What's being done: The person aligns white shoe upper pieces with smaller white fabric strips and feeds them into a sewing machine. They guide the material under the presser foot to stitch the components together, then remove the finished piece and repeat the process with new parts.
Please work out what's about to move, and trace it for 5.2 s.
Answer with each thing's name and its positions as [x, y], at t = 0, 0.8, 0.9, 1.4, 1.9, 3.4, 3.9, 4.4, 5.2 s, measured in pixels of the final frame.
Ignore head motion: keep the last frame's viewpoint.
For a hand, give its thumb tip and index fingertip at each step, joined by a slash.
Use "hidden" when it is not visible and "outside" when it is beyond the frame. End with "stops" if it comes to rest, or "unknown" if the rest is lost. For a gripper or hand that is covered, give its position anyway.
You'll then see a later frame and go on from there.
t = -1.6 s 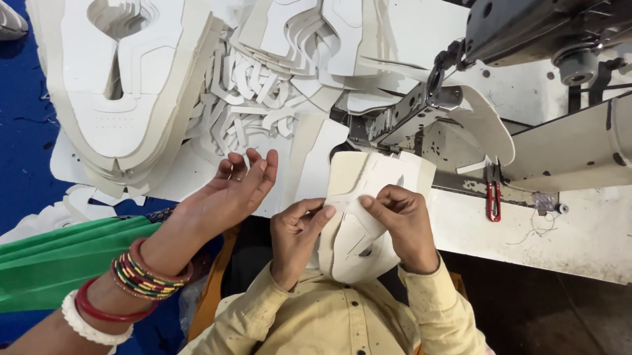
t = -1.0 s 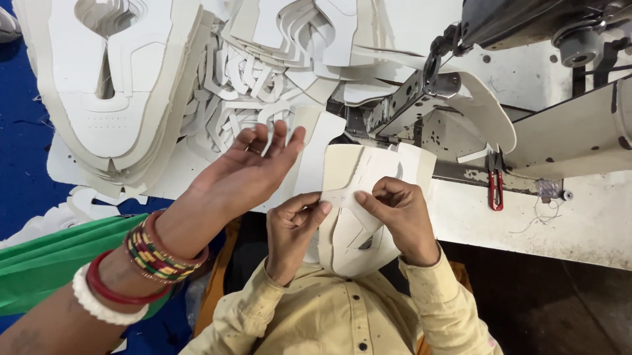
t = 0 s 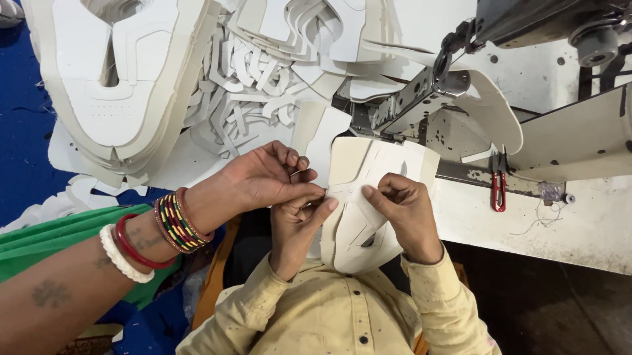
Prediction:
white Y-shaped fabric strip: [353, 192] [357, 186] [356, 184] [359, 183] [362, 184] [374, 183] [371, 183] [370, 180] [365, 187]
left hand: [333, 203]/[332, 196] [337, 211]/[337, 199] [338, 211]/[338, 201] [339, 211]/[340, 209] [340, 213]/[343, 197] [350, 226]/[344, 212] [345, 220]/[336, 213] [344, 221]/[335, 216] [344, 199]/[351, 188]
right hand: [367, 191]/[373, 202] [372, 182]/[383, 196] [372, 181]/[384, 196] [375, 179]/[387, 195] [381, 178]/[379, 181] [383, 173]/[374, 167] [381, 171]/[374, 165] [380, 171]/[371, 164] [379, 175]/[369, 169]

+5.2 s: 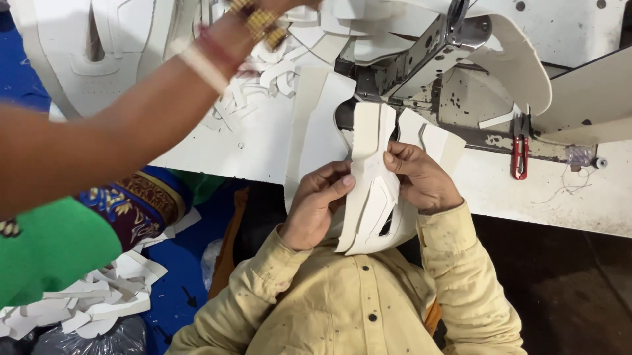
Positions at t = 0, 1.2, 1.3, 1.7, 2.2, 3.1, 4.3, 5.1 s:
white and cream shoe upper: [385, 184] [362, 169] [354, 168] [323, 182] [310, 167] stops
white Y-shaped fabric strip: [371, 168] [354, 158] [347, 154] [299, 143] [245, 178] [284, 182] [399, 182] [400, 178]
white and cream shoe upper: hidden [249, 37] [249, 37] [249, 37] [263, 17] [389, 175] [404, 188] [394, 187]
left hand: [349, 180]/[356, 168] [356, 179]/[328, 149] [348, 167]/[319, 145] [305, 164]/[285, 155] [246, 182]/[242, 177] [291, 194]/[279, 164] [377, 191]/[367, 188] [373, 189]/[371, 187]
right hand: [386, 155]/[375, 148] [372, 147]/[380, 163] [364, 145]/[373, 158] [323, 131]/[327, 129] [288, 73]/[282, 27] [388, 204]/[396, 180] [412, 206]/[418, 184] [416, 199]/[416, 171]

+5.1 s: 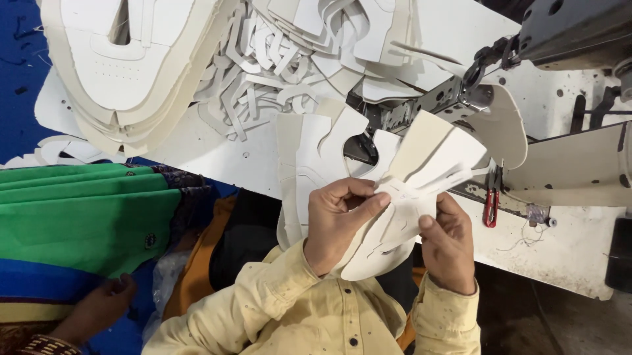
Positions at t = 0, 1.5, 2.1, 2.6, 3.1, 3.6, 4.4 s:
white Y-shaped fabric strip: [407, 195] [402, 197] [394, 199] stops
left hand: [384, 201]/[380, 199] [377, 201]/[369, 195] [373, 202]/[373, 198] [371, 200]/[371, 196] [370, 205]/[372, 197] [369, 206]/[369, 202] [369, 205]/[369, 205]
right hand: [417, 217]/[419, 191] [413, 206]/[409, 195] [405, 206]/[405, 204] [405, 203]/[408, 218] [410, 200]/[402, 200] [413, 200]/[400, 199] [408, 202]/[404, 203]

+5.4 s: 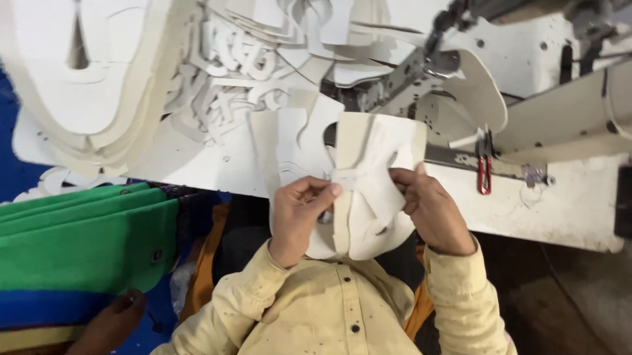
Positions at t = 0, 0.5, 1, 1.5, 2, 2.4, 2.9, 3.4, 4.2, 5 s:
left hand: [336, 190]/[339, 192] [325, 184]/[327, 184] [338, 190]/[335, 184] [338, 194]/[338, 190] [338, 194]/[338, 191] [336, 195]/[339, 190] [338, 197]/[338, 196] [341, 190]/[343, 187] [341, 185]/[339, 184] [333, 182]/[334, 180]
right hand: [429, 167]/[392, 175] [372, 211]/[374, 182] [382, 212]/[375, 190] [383, 215]/[376, 195] [380, 218]/[374, 197] [380, 220]/[375, 197] [386, 215]/[379, 200] [397, 208]/[381, 200] [385, 213]/[373, 200] [379, 223]/[372, 198]

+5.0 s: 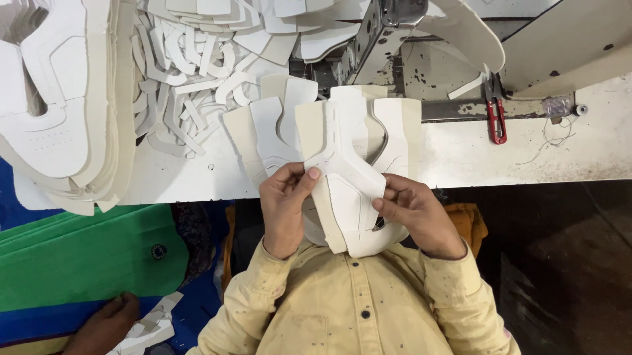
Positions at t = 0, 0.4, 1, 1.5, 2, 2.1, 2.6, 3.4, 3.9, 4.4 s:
white Y-shaped fabric strip: [341, 158] [339, 158] [342, 159] [337, 150] [329, 136] stops
white and cream shoe upper: [358, 174] [357, 173] [359, 174] [357, 167] [358, 162] stops
left hand: [315, 173]/[318, 169] [316, 173]/[318, 171] [317, 174]/[319, 174] [315, 166]/[316, 165] [312, 149]/[311, 153] stops
right hand: [375, 204]/[366, 179] [375, 195]/[364, 184] [373, 194]/[364, 187] [370, 185]/[361, 181] [362, 168]/[355, 159] [361, 166]/[354, 156] [360, 166]/[351, 156] stops

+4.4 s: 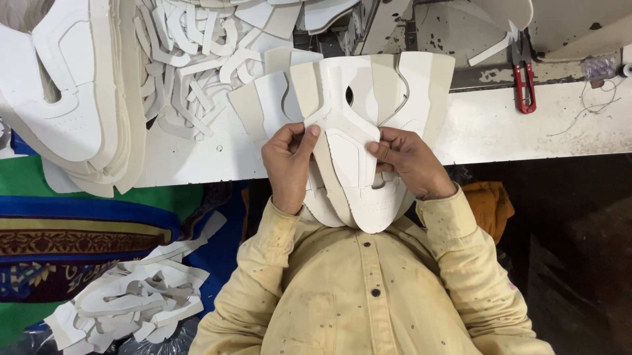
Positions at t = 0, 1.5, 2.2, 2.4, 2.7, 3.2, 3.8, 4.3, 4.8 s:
white Y-shaped fabric strip: [335, 113] [333, 112] [334, 114] [333, 115] [333, 115] [331, 118] [331, 119] [335, 122] [352, 133]
left hand: [316, 128]/[317, 128] [313, 130]/[315, 129] [314, 132]/[316, 132] [313, 132]/[316, 132] [313, 133]/[315, 134] [313, 134]/[314, 134] [312, 134]/[313, 133] [312, 135]/[314, 135] [325, 137]/[322, 125]
right hand: [371, 144]/[360, 138] [370, 145]/[362, 137] [356, 147]/[353, 133] [357, 146]/[354, 135] [365, 141]/[358, 132] [369, 142]/[357, 131] [373, 146]/[359, 132] [369, 155]/[361, 138] [388, 164]/[378, 148]

